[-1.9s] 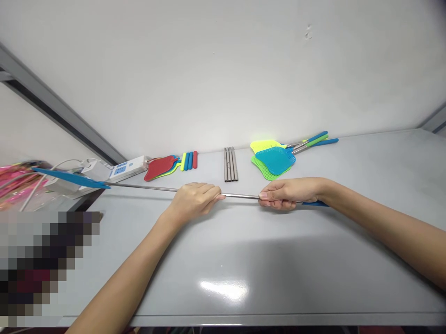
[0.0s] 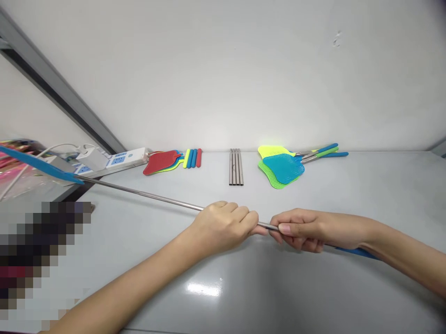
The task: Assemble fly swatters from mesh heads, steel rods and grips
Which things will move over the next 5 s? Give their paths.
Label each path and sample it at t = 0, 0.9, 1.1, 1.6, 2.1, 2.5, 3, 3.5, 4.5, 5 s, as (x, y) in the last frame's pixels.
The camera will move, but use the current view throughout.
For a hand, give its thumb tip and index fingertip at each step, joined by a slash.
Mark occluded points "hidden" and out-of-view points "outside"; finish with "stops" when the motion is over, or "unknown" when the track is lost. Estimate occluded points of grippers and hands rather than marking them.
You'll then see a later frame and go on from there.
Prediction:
blue fly swatter with telescopic steel rod: (199, 209) (191, 195) (190, 193) (200, 194) (209, 198) (195, 199) (197, 189) (194, 183) (197, 183) (193, 181)
left hand: (264, 226)/(242, 226) (247, 211)/(228, 211) (244, 206)/(225, 208) (265, 206)/(250, 209) (278, 212)/(261, 215) (266, 213)/(248, 218) (260, 206)/(242, 209) (247, 195)/(229, 201) (260, 193)/(239, 198) (248, 192)/(228, 199)
right hand: (277, 229)/(285, 244) (270, 211)/(275, 228) (275, 211)/(279, 226) (292, 204)/(298, 220) (285, 208)/(303, 222) (290, 213)/(309, 225) (287, 206)/(305, 219) (292, 199)/(304, 213) (304, 199)/(316, 214) (301, 195)/(305, 218)

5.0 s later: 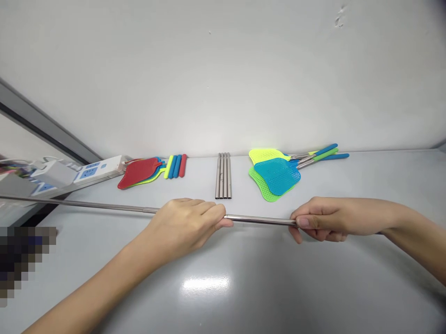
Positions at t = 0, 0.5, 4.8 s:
blue fly swatter with telescopic steel rod: (157, 211) (158, 209) (198, 204)
left hand: (229, 220)/(207, 226) (225, 218)/(204, 225) (232, 207)/(216, 211)
right hand: (296, 224)/(302, 249) (300, 220)/(305, 244) (341, 212)/(349, 226)

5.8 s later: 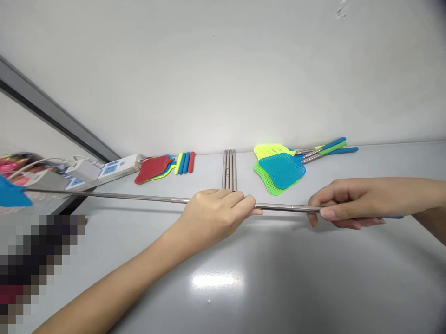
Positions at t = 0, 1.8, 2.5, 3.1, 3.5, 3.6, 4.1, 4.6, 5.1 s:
blue fly swatter with telescopic steel rod: (199, 202) (180, 204) (184, 203) (188, 203) (188, 208) (188, 208) (188, 207) (191, 199) (203, 189)
left hand: (256, 208)/(239, 211) (255, 206)/(234, 211) (257, 207)/(235, 211) (261, 213)/(240, 214) (251, 208)/(240, 214) (252, 209)/(241, 216) (252, 208)/(243, 213) (253, 207)/(247, 202) (235, 195)/(216, 201)
right hand: (328, 222)/(315, 227) (323, 205)/(336, 234) (319, 216)/(333, 227) (316, 223)/(309, 226) (312, 205)/(331, 231) (312, 206)/(331, 232) (305, 207)/(323, 229) (314, 210)/(305, 224) unknown

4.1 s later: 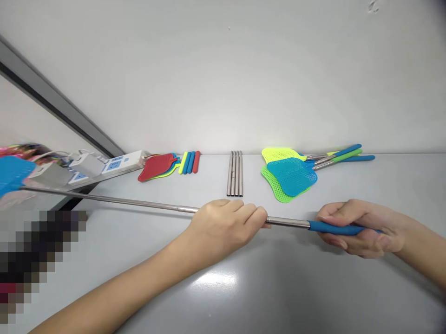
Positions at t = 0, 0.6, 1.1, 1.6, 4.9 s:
blue fly swatter with telescopic steel rod: (192, 210) (195, 202) (208, 191) (215, 200) (232, 206)
left hand: (261, 215)/(250, 220) (262, 215)/(255, 208) (242, 200)/(221, 205) (248, 205)/(225, 212) (257, 212)/(238, 217)
right hand: (319, 218)/(341, 246) (331, 223)/(319, 238) unknown

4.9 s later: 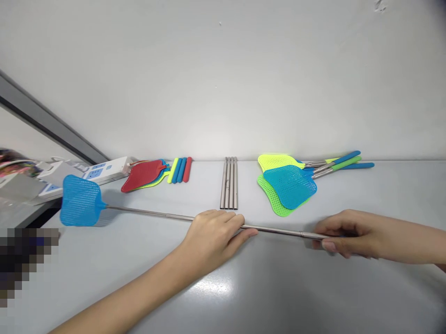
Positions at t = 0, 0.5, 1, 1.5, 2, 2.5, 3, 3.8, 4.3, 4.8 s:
left hand: (254, 232)/(233, 235) (245, 221)/(224, 229) (240, 223)/(224, 234) (240, 222)/(226, 234) (242, 224)/(226, 235) (244, 226)/(227, 236) (247, 228)/(232, 231) (247, 227)/(229, 234) (247, 227)/(230, 232) (246, 226)/(228, 238)

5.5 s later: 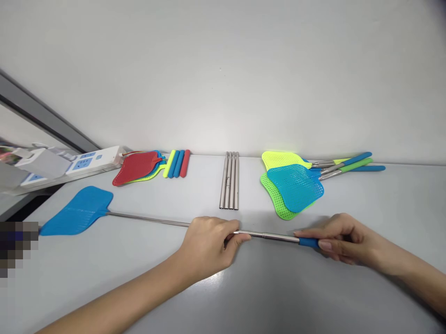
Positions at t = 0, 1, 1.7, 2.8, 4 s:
blue fly swatter with telescopic steel rod: (213, 228) (211, 227) (213, 226) (218, 218) (214, 220)
left hand: (247, 234)/(225, 245) (246, 234)/(223, 244) (249, 232)/(228, 239) (240, 223)/(217, 233) (241, 225)/(219, 233)
right hand: (317, 243)/(293, 237) (310, 241)/(291, 236) (327, 230)/(300, 229) (325, 219)/(337, 250) (319, 226)/(304, 226)

